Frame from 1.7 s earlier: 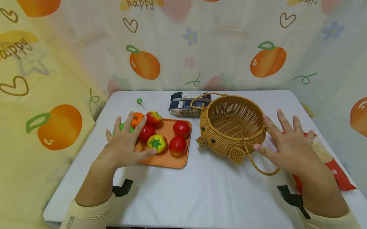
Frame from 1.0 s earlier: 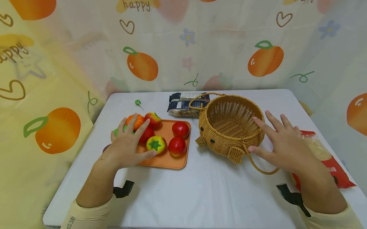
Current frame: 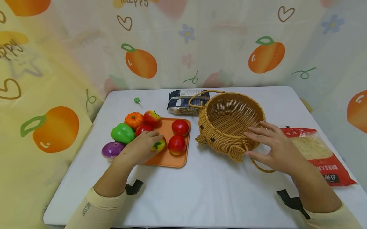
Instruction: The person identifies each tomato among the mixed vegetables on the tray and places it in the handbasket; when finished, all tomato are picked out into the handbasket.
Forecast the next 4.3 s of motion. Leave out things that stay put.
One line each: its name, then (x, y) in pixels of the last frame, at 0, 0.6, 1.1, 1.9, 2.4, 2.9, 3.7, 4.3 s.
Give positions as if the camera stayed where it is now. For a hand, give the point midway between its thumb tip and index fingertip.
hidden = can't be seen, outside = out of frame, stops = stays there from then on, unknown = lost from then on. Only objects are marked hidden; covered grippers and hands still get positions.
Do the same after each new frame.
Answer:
red and yellow tomato: (159, 144) (159, 144) (160, 133) (209, 110) (222, 123) (220, 134) stops
left hand: (158, 145) (156, 145) (158, 134) (206, 111) (222, 123) (222, 124) (190, 123) (183, 131)

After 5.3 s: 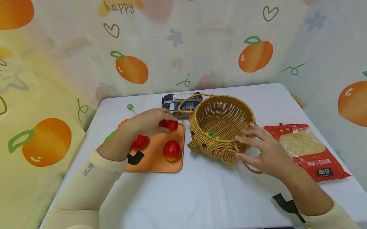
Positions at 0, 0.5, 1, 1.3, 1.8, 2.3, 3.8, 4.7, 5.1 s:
red and yellow tomato: (169, 125) (185, 111) (213, 116) (217, 125) (217, 124) (212, 127) stops
red and yellow tomato: (172, 150) (172, 150) (172, 150) (172, 150) (172, 150) (172, 150) (174, 150) (181, 121) (203, 116)
left hand: (171, 128) (185, 114) (212, 120) (216, 128) (216, 128) (207, 123) (174, 153) (183, 123) (203, 119)

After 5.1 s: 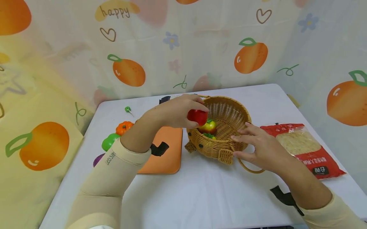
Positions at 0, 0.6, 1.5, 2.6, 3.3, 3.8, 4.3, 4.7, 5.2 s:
red and yellow tomato: (198, 116) (213, 126) (224, 137) stops
red and yellow tomato: (134, 138) (134, 138) hidden (137, 140) (137, 141) (142, 138) (161, 120) (184, 112) (208, 119)
left hand: (199, 119) (214, 128) (203, 122) (141, 138) (137, 143) (142, 140) (160, 123) (183, 115) (208, 121)

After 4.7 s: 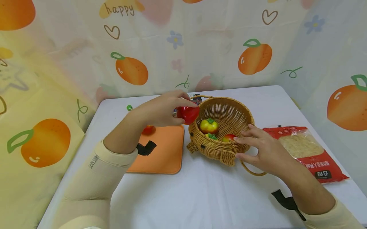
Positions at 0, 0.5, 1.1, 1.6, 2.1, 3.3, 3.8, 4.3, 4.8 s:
red and yellow tomato: (188, 112) (213, 120) (221, 128) (226, 126) stops
red and yellow tomato: (148, 130) (148, 130) (148, 130) (148, 130) (148, 130) (148, 126) (153, 123) (170, 112) (207, 114)
left hand: (187, 115) (212, 121) (217, 128) (208, 121) (178, 115) (149, 126) (153, 123) (170, 113) (204, 116)

